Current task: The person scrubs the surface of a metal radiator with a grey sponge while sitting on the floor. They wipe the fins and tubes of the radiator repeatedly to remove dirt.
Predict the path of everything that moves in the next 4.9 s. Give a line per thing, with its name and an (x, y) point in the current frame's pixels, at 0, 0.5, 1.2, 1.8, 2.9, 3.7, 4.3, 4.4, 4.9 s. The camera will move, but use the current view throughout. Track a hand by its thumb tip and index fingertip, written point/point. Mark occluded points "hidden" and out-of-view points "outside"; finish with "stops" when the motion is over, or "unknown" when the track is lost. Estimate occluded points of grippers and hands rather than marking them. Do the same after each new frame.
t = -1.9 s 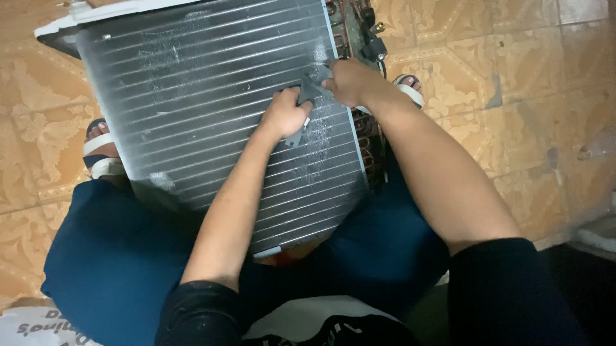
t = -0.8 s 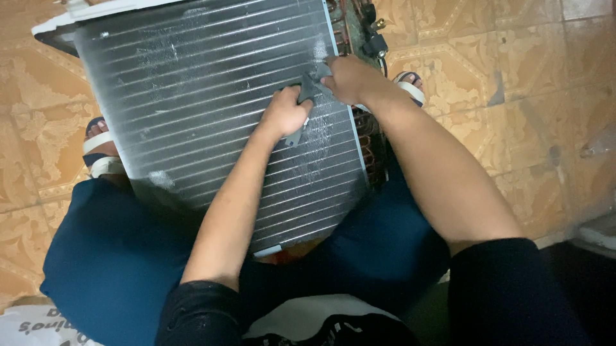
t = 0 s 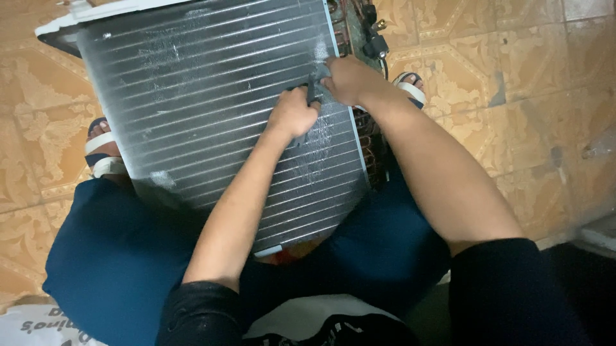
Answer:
flat grey scraper plate: (323, 78) (321, 80) (340, 74) (333, 77) stops
left hand: (311, 107)/(310, 107) (315, 108)/(310, 105) (319, 102)/(308, 85) (320, 106)/(316, 99) stops
right hand: (328, 81)/(329, 66) (325, 84)/(330, 79) (347, 77)/(357, 78) (339, 80)/(347, 79) (338, 81)/(345, 77) (337, 81)/(345, 78) (340, 81)/(347, 82) (340, 82)/(341, 75) (338, 83)/(344, 80)

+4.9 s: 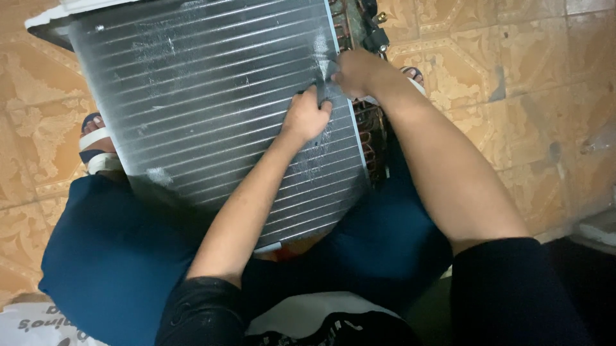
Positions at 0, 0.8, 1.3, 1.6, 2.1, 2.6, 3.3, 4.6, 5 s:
flat grey scraper plate: (332, 75) (328, 60) (331, 69) stops
right hand: (338, 79)/(344, 75) (336, 65)/(339, 59) (336, 72)/(341, 64) (336, 74)/(343, 68) (336, 73)/(343, 70) (336, 76)/(344, 74) (336, 76)/(345, 75) (336, 71)/(342, 66) (335, 72)/(342, 69)

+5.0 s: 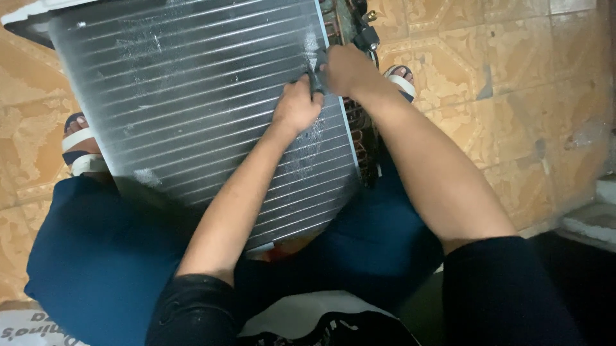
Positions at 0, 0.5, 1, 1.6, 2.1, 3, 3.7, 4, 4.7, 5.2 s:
flat grey scraper plate: (321, 64) (320, 63) (323, 61) (321, 62) (321, 61) (317, 46) (321, 60) stops
right hand: (327, 70)/(334, 68) (325, 71)/(331, 69) (329, 64)/(334, 59) (326, 69)/(330, 63) (327, 67)/(332, 60) (327, 52)/(330, 48) (328, 67)/(331, 60) (326, 67)/(331, 63) (326, 68)/(329, 60) (329, 64)/(332, 55)

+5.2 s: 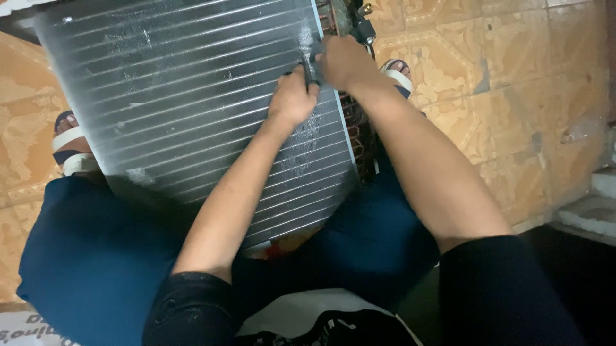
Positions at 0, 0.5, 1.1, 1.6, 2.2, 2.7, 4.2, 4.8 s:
right hand: (324, 58)/(326, 49) (321, 61)/(326, 54) (321, 59)/(320, 42) (325, 55)/(325, 44) (322, 57)/(326, 48) (318, 56)/(317, 38) stops

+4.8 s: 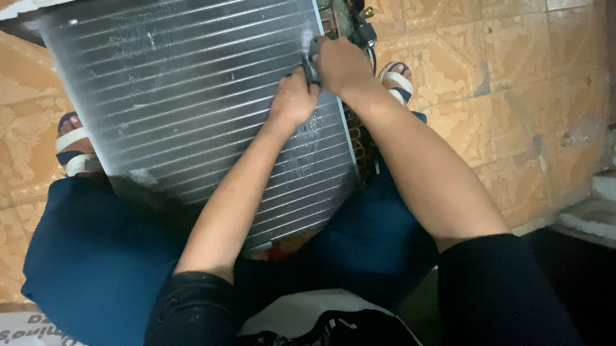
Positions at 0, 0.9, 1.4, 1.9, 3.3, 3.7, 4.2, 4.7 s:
right hand: (322, 58)/(323, 44) (324, 66)/(322, 53) (321, 65)/(325, 60) (322, 54)/(327, 50) (320, 56)/(320, 45) (324, 54)/(327, 45) (321, 56)/(323, 47) (320, 58)/(322, 40)

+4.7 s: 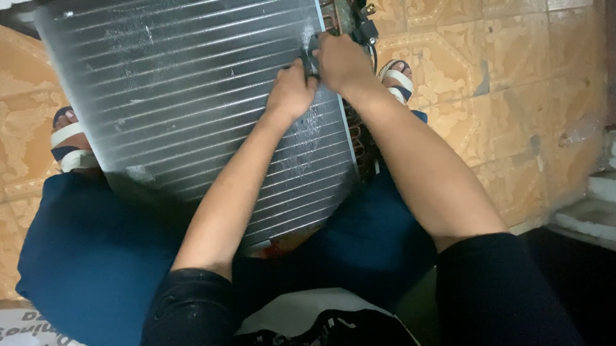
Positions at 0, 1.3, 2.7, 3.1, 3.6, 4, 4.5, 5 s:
flat grey scraper plate: (314, 45) (313, 46) (312, 51) (328, 25) (331, 58) (333, 110) (367, 55) (364, 67)
left hand: (308, 82)/(302, 76) (307, 82)/(302, 77) (308, 83)/(302, 76) (305, 88)/(301, 83) outside (234, 190)/(248, 169) (276, 209)/(279, 202) (275, 204)/(272, 193)
right hand: (319, 55)/(322, 37) (320, 53)/(322, 43) (321, 60)/(319, 47) (335, 30)/(340, 28) (333, 43)/(341, 53) (335, 91)/(309, 70) (377, 29)/(375, 26) (355, 86)/(370, 49)

